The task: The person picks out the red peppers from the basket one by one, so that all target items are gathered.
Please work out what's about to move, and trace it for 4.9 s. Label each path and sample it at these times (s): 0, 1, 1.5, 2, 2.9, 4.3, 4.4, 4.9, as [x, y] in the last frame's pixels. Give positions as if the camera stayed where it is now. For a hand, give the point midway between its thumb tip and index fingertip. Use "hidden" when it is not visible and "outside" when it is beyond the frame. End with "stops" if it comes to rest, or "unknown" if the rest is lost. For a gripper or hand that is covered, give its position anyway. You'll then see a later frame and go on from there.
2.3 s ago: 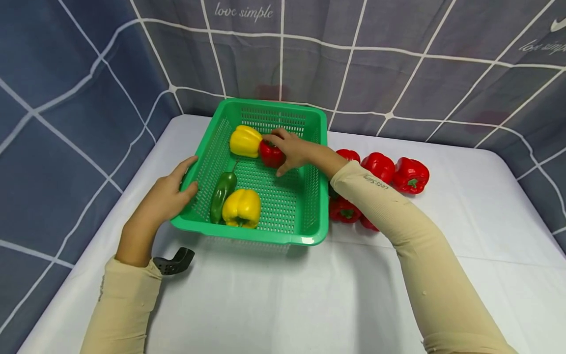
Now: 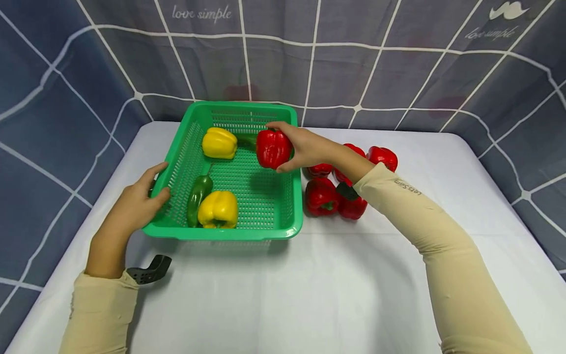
red bell pepper: [273, 148] [317, 142] [340, 143] [361, 146] [394, 163] [390, 198] stops
right hand: [269, 146] [314, 140] [338, 141] [361, 143] [394, 162] [390, 197] stops

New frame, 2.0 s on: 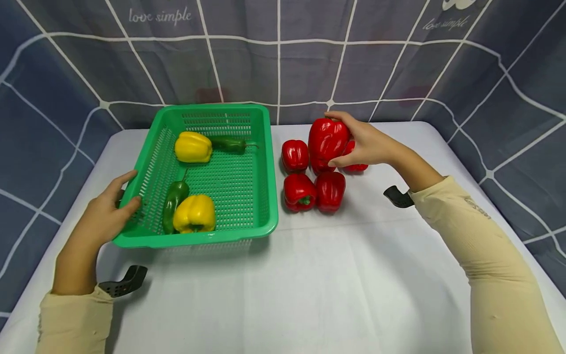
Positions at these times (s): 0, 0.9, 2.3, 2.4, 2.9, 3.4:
red bell pepper: [327, 141] [361, 155] [362, 189] stops
right hand: [327, 138] [361, 154] [362, 188] stops

